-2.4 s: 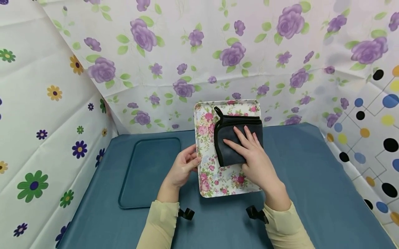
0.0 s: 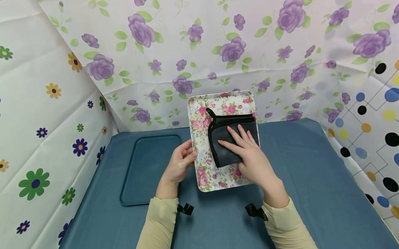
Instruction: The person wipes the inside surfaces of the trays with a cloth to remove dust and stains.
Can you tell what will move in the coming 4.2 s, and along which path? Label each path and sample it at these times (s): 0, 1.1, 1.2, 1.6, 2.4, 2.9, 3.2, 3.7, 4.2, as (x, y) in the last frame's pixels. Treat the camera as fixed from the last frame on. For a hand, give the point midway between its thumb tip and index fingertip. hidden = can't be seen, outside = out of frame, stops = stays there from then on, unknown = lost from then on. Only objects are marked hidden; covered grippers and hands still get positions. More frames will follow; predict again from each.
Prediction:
dark gray folded cloth: (234, 140) (223, 145) (220, 147) (219, 149) (218, 149) (226, 145) (231, 142) (223, 147) (216, 153)
right hand: (230, 148) (220, 154) (217, 156) (215, 157) (215, 158) (223, 153) (228, 151) (218, 155) (210, 162)

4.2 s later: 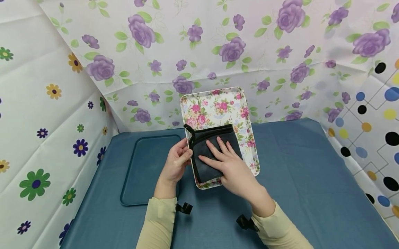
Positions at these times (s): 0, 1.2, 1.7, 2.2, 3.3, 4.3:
dark gray folded cloth: (216, 153) (219, 151) (228, 146) (230, 146) (215, 158) (230, 152)
right hand: (210, 162) (216, 159) (224, 155) (225, 155) (209, 165) (226, 158)

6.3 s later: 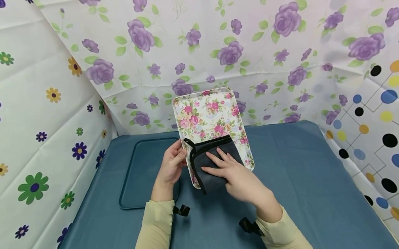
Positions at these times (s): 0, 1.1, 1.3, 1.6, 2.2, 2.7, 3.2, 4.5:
dark gray folded cloth: (216, 163) (224, 160) (220, 163) (214, 166) (212, 169) (216, 169) (223, 166) (216, 170)
right hand: (214, 170) (219, 166) (216, 170) (211, 174) (208, 178) (214, 177) (222, 173) (214, 178)

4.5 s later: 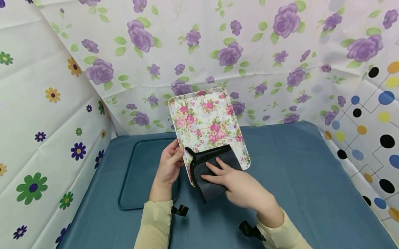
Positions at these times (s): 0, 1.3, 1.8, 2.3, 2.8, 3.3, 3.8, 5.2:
dark gray folded cloth: (216, 171) (226, 168) (230, 167) (219, 174) (210, 180) (224, 174) (230, 171) (233, 168)
right hand: (213, 178) (225, 174) (227, 172) (215, 180) (205, 186) (221, 180) (228, 176) (238, 167)

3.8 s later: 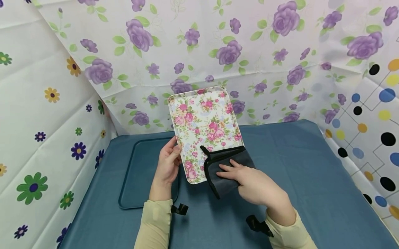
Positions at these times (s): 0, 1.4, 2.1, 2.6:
floral tray: (208, 133) (209, 138) (211, 163) (209, 164)
dark gray folded cloth: (229, 170) (233, 166) (262, 155) (264, 159)
left hand: (180, 138) (183, 139) (186, 157) (184, 160)
right hand: (228, 175) (237, 166) (268, 149) (270, 152)

